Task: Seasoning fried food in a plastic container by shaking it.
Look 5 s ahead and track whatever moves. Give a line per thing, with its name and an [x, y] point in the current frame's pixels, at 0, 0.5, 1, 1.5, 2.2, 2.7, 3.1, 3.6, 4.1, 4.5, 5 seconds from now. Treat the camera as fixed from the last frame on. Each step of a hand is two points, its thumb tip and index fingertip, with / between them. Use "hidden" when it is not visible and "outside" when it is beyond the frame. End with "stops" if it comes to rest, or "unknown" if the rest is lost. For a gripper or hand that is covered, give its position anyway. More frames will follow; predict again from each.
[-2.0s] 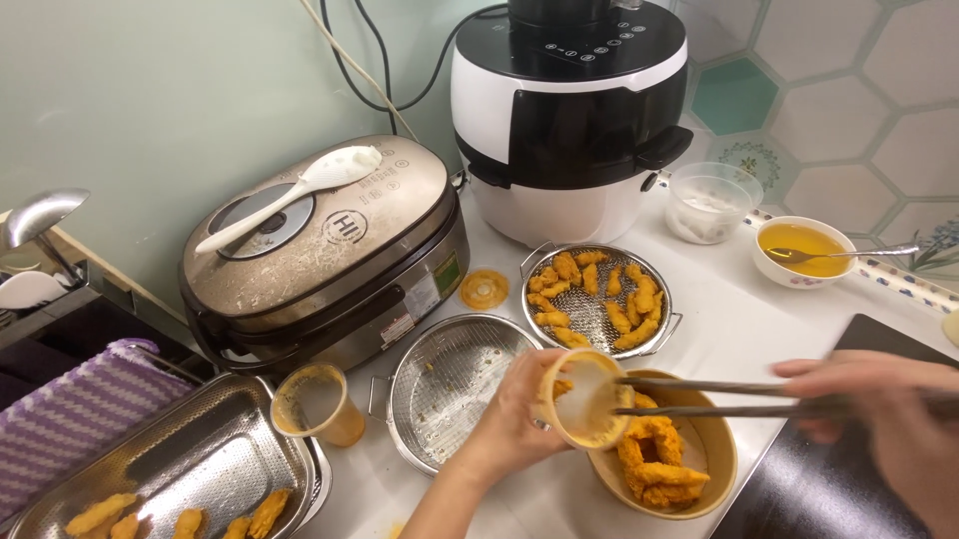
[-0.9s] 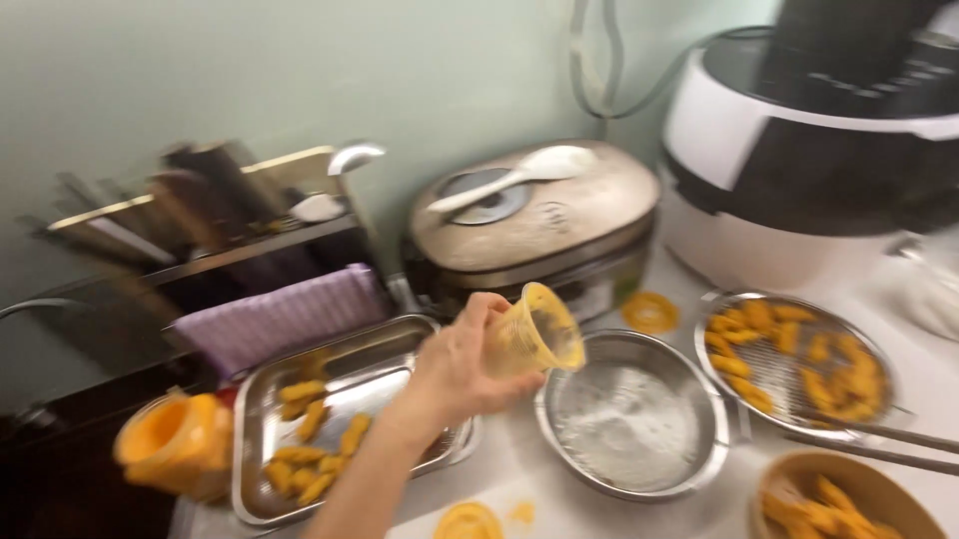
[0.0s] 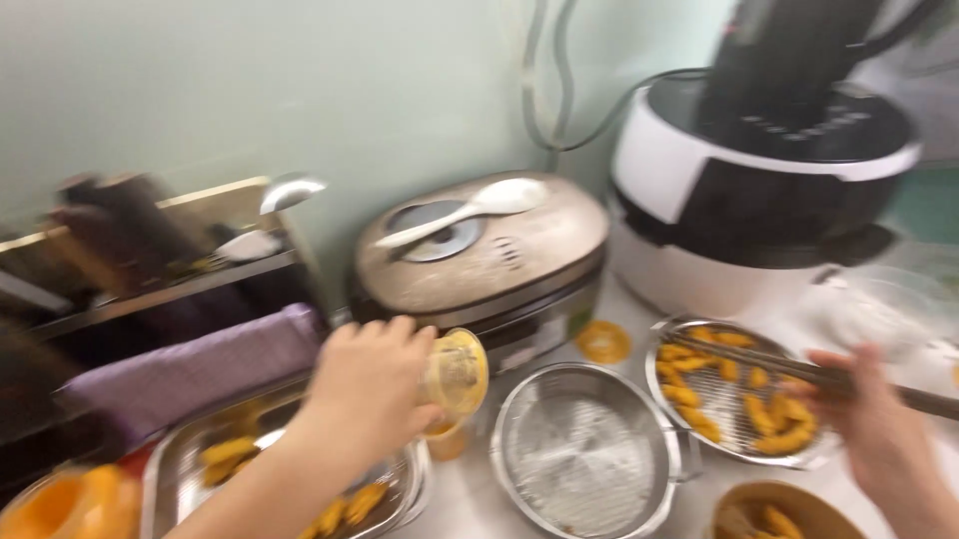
clear plastic cup: [450, 377] [645, 373] [636, 371] [662, 368] [664, 373] [671, 370] [674, 369] [676, 369] [704, 365] [693, 368] [696, 360]
pair of dark chopsticks: [809, 373] [779, 379] [801, 389] [879, 359] [882, 340] [811, 353] [902, 343] [846, 341] [932, 364] [912, 361] [947, 367]
left hand: [440, 412]/[426, 334] [664, 407]/[623, 356] [652, 386]/[618, 356] [667, 406]/[636, 347] [670, 409]/[635, 348] [681, 408]/[643, 350] [684, 405]/[647, 347] [688, 405]/[668, 344] [728, 407]/[691, 323] [714, 412]/[678, 326] [727, 399]/[681, 315]
right hand: [865, 346]/[807, 366] [797, 351]/[756, 362] [763, 397]/[756, 380] [858, 331]/[822, 335] [891, 307]/[847, 325] [774, 340]/[771, 342] [914, 308]/[866, 330] [813, 321]/[800, 334] [893, 332]/[876, 344] [917, 322]/[872, 355] [877, 337]/[866, 347]

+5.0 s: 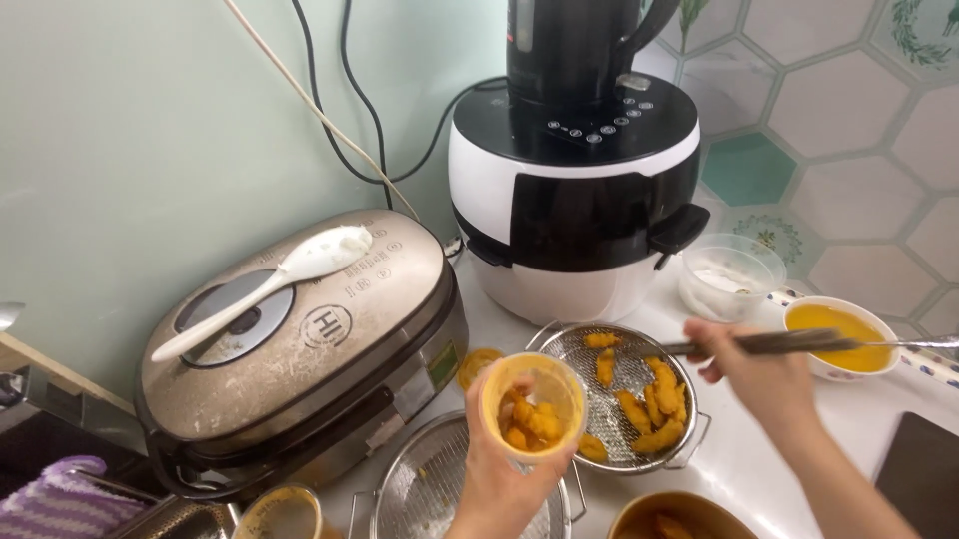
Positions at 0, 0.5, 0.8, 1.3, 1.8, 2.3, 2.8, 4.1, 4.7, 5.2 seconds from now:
clear plastic cup: [532, 409] [530, 404] [517, 404] [525, 410] [483, 413] [499, 426] [486, 409] [491, 426] [483, 445] outside
pair of dark chopsticks: [757, 344] [757, 338] [724, 321] [729, 318] [663, 381] [699, 351] [648, 375] [676, 376] [700, 351] [680, 419]
golden fried strip: [601, 340] [601, 340] [601, 340] [580, 340] hidden hidden hidden hidden hidden hidden
golden fried strip: [605, 367] [569, 352] hidden hidden hidden hidden hidden hidden hidden hidden
left hand: [569, 445]/[509, 361] [556, 444]/[501, 360] [562, 445]/[497, 365] [560, 451]/[501, 368] [522, 447]/[472, 378] [526, 468]/[482, 385] [524, 448]/[477, 373] [539, 464]/[478, 389] [528, 488]/[467, 411] outside
right hand: [697, 328]/[693, 337] [737, 299]/[708, 331] [680, 317]/[670, 312] [697, 298]/[680, 315] [632, 374]/[624, 377] [705, 314]/[681, 345] [612, 383]/[607, 378] [642, 350]/[644, 389] [690, 315]/[662, 345] [670, 442]/[648, 418]

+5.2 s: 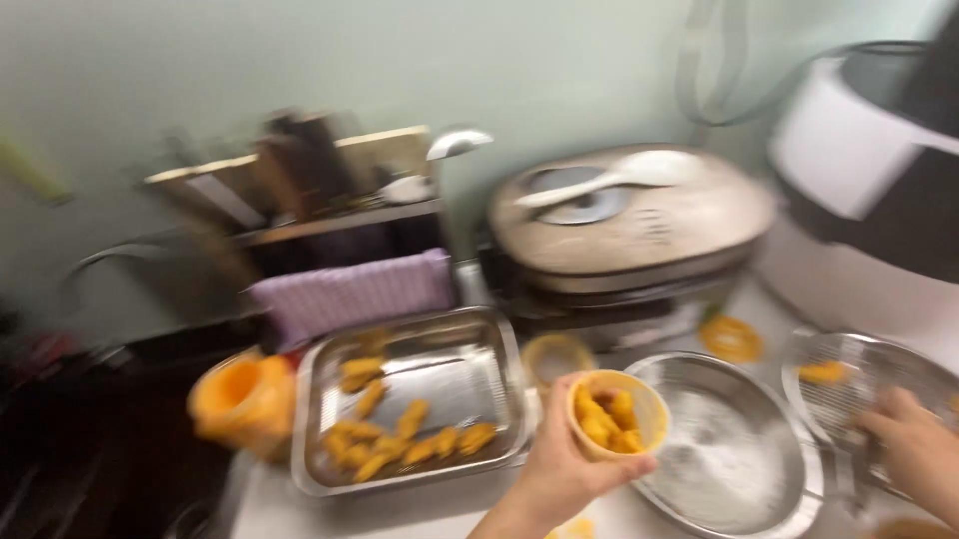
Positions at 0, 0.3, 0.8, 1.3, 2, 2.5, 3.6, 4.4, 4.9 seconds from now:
clear plastic cup: [614, 416] [478, 451] outside outside [252, 537] outside outside stops
small wooden spoon: hidden hidden hidden [299, 450] [325, 450] [318, 475] [307, 399] [318, 421] [309, 459]
left hand: [647, 471]/[607, 386] [500, 500]/[465, 415] outside/[313, 534] outside outside/[245, 503] outside/[241, 510] outside/[248, 511] outside/[247, 506] outside/[251, 501]
right hand: [833, 436]/[812, 411] [719, 399]/[702, 373] [392, 425]/[400, 393] [278, 455]/[293, 449] [344, 402]/[335, 402] [338, 449]/[326, 449] [322, 355]/[316, 358] [350, 372]/[342, 373] [323, 444]/[314, 440]

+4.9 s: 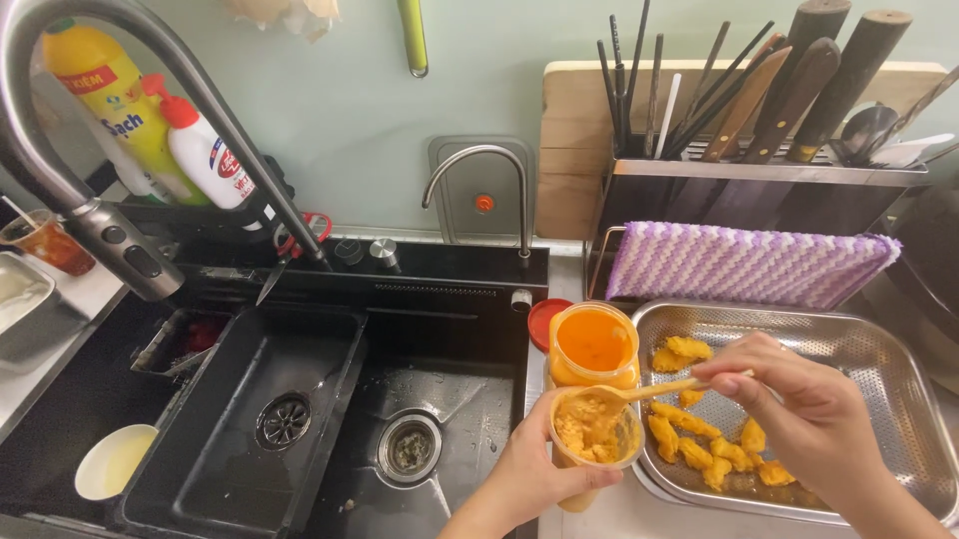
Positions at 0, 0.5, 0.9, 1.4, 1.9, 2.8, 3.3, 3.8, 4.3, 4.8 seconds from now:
clear plastic cup: [595, 433] [599, 434] [598, 431] [709, 491] outside outside outside outside outside outside
left hand: [614, 478]/[590, 397] [617, 478]/[597, 399] [617, 479]/[595, 397] outside/[694, 440] outside/[912, 517] outside outside outside outside outside
right hand: [719, 387]/[700, 376] [726, 404]/[711, 392] [734, 414]/[723, 409] [726, 388]/[750, 310] outside outside outside outside outside outside

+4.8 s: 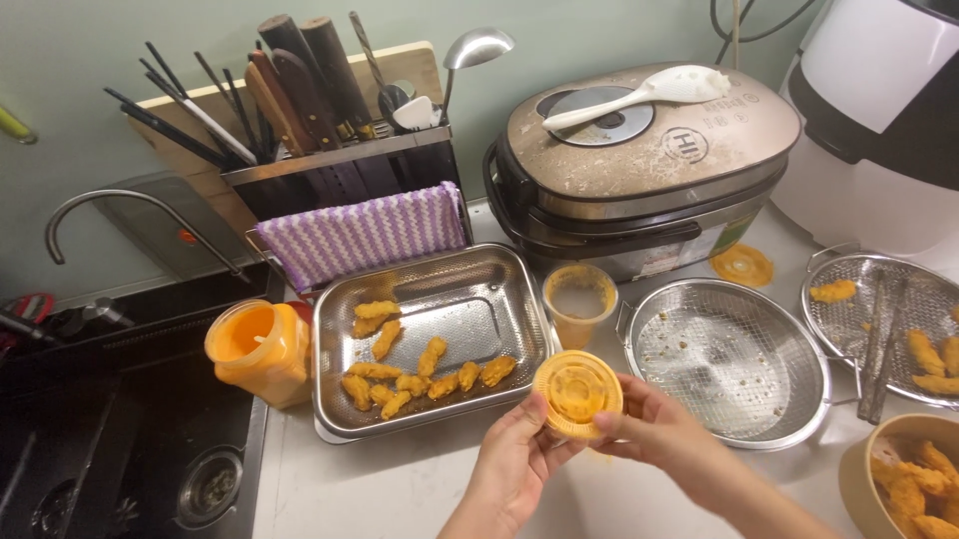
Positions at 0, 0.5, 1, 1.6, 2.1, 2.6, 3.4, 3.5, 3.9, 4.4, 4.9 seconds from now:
clear plastic cup: [577, 400] [585, 385] [582, 387] [615, 422] [684, 341] [670, 345] [639, 379] [676, 345] [669, 359] [696, 343] [670, 348]
orange-stained plastic cup lid: [577, 394] [585, 380] [582, 381] [621, 369] [747, 302] [724, 304] [671, 326] [732, 298] [716, 309] [754, 300] [724, 301]
left hand: [536, 396]/[560, 399] [583, 407]/[560, 353] [613, 436]/[577, 354] [597, 405]/[554, 356] [486, 382]/[561, 355] [491, 377]/[564, 355] [502, 361]/[566, 351] [503, 361]/[567, 349] [513, 360]/[566, 354] [527, 357]/[573, 355] [530, 355]/[573, 356]
right hand: [603, 417]/[593, 385] [617, 395]/[617, 355] [595, 424]/[604, 352] [634, 422]/[617, 367] [723, 373]/[715, 321] [694, 375]/[684, 324] [705, 363]/[692, 325] [710, 359]/[696, 321] [726, 358]/[706, 320] [737, 357]/[726, 318] [712, 363]/[700, 327]

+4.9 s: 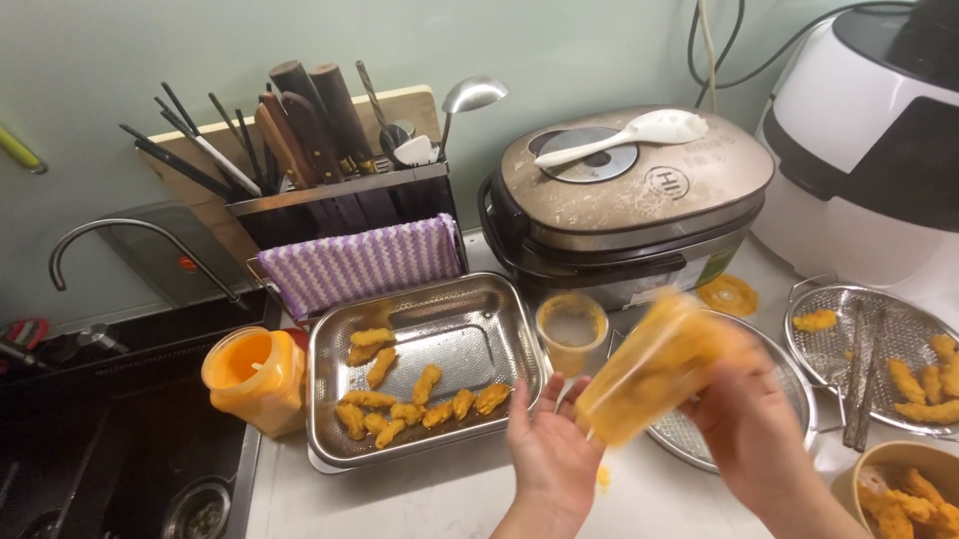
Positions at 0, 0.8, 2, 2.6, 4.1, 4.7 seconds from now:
clear plastic cup: [652, 371] [609, 385] [619, 374] [630, 406] [648, 371] [634, 379]
orange-stained plastic cup lid: [700, 326] [638, 340] [653, 336] [665, 367] [688, 329] [671, 331]
left hand: [519, 379]/[561, 380] [503, 368]/[545, 359] [614, 404]/[562, 360] [521, 371]/[590, 366] [532, 373]/[568, 375] [532, 365]/[577, 368]
right hand: [692, 385]/[679, 351] [668, 365]/[666, 335] [671, 369]/[663, 331] [699, 401]/[689, 353] [705, 359]/[694, 327] [688, 370]/[676, 331]

